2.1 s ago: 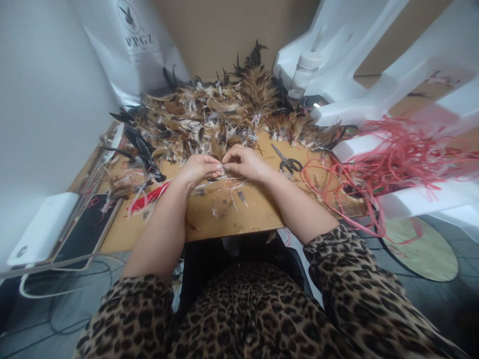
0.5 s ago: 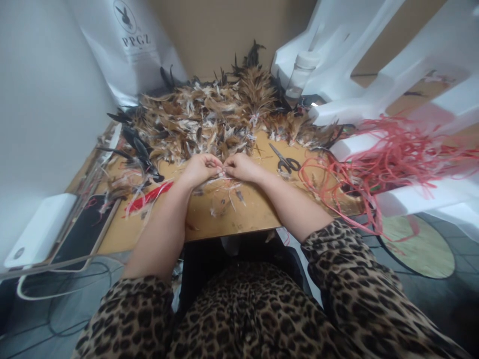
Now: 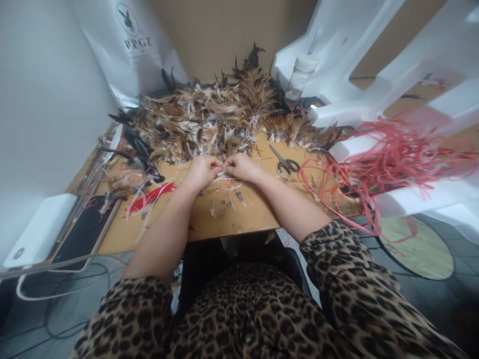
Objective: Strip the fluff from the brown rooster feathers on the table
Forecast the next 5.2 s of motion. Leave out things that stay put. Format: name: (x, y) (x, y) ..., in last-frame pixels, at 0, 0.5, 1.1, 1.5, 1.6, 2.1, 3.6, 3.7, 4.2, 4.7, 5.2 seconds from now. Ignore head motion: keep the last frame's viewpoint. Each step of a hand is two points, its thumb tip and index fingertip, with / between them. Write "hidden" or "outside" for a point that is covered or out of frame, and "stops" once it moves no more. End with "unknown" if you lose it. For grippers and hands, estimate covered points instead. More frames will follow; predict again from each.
bunch of brown rooster feathers: (222, 154) (222, 153) (222, 153) (222, 154) (222, 154) (222, 155) (221, 141) stops
left hand: (220, 169)/(222, 168) (219, 170)/(222, 170) (220, 170)/(221, 170) (218, 170)/(220, 172) (217, 170)/(219, 172) (214, 172)/(215, 174) (223, 159)/(221, 157) (224, 159)/(220, 158) (223, 160)/(217, 159) stops
right hand: (225, 170)/(224, 171) (227, 169)/(225, 170) (227, 168)/(225, 171) (230, 168)/(227, 169) (231, 167)/(228, 169) (231, 167)/(230, 168) (223, 151)/(226, 153) (223, 151)/(226, 153) (222, 155)/(227, 156) (223, 150)/(227, 152) (225, 152)/(226, 155)

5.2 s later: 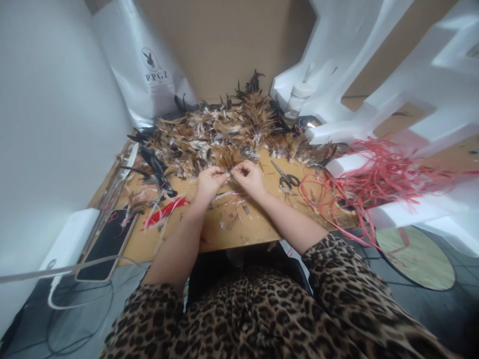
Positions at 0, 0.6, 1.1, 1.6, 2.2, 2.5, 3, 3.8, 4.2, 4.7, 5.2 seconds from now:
right hand: (233, 171)/(234, 173) (231, 171)/(235, 174) (230, 170)/(235, 172) (233, 171)/(238, 175) (242, 162)/(241, 160) (240, 167)/(241, 167) (240, 164)/(241, 165) (233, 172)/(234, 171) (231, 172)/(237, 175) (229, 171)/(233, 173) (231, 169)/(234, 172)

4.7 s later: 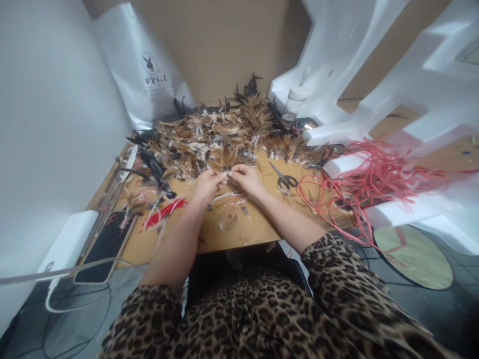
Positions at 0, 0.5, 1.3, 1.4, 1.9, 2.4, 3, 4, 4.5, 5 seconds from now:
bunch of brown rooster feathers: (226, 161) (227, 160) (305, 152) (305, 152) (304, 153) hidden hidden hidden hidden hidden
left hand: (228, 174)/(221, 176) (231, 176)/(226, 177) (225, 175)/(223, 172) (225, 175)/(223, 172) (219, 171)/(217, 168) (202, 163)/(203, 164) (195, 161)/(197, 165) (215, 167)/(214, 170) (228, 175)/(228, 172) (227, 174)/(225, 173)
right hand: (228, 172)/(231, 174) (230, 170)/(233, 173) (310, 157)/(308, 160) (310, 158)/(307, 161) (314, 156)/(310, 157) unknown

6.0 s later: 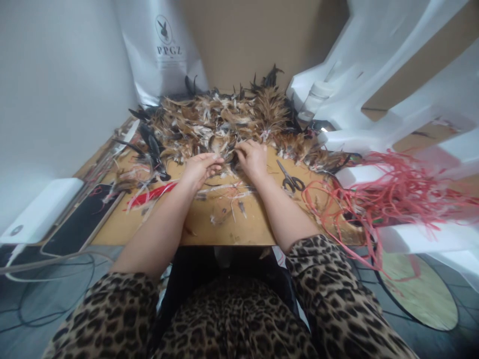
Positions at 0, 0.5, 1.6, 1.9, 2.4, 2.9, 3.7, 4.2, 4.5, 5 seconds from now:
small bunch of light brown feathers: (219, 149) (223, 151) (225, 149) (224, 150) (213, 145) (223, 150) (223, 150) (222, 150) (218, 147) (202, 139)
left hand: (219, 156)/(219, 157) (222, 161)/(222, 158) (225, 164)/(226, 163) (226, 165)/(227, 165) (216, 155)/(215, 155) (222, 160)/(221, 160) (226, 163)/(224, 162) (225, 163)/(225, 163) (221, 160)/(221, 158) (209, 150)/(208, 150)
right hand: (238, 150)/(235, 150) (234, 152)/(229, 151) (226, 157)/(228, 159) (225, 159)/(228, 161) (238, 175)/(236, 176) (230, 157)/(232, 157) (224, 158)/(227, 160) (224, 158)/(223, 158) (220, 166)/(219, 160) (224, 165)/(222, 164)

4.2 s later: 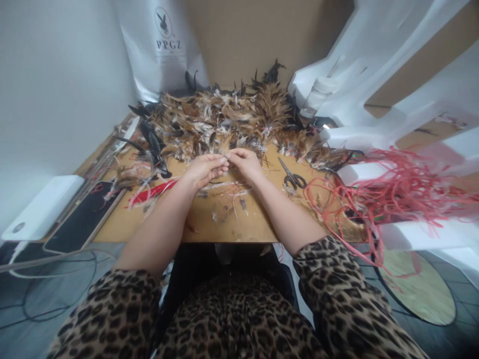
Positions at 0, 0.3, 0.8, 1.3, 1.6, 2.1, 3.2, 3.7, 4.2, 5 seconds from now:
small bunch of light brown feathers: (224, 147) (219, 144) (203, 136) (203, 136) (204, 136) (209, 140) (210, 137) (216, 137) (220, 142) (223, 144)
left hand: (226, 160)/(226, 160) (222, 157)/(222, 155) (211, 147)/(210, 147) (211, 147)/(211, 147) (212, 147)/(212, 148) (216, 150)/(215, 151) (213, 149)/(212, 148) (213, 149)/(214, 145) (222, 153)/(222, 152) (230, 160)/(228, 160)
right hand: (225, 155)/(225, 155) (222, 163)/(221, 157) (226, 162)/(223, 161) (229, 162)/(227, 165) (228, 167)/(225, 165) (235, 161)/(232, 160) (234, 161)/(231, 162) (225, 151)/(225, 147) (233, 145)/(232, 149) (228, 151)/(230, 154)

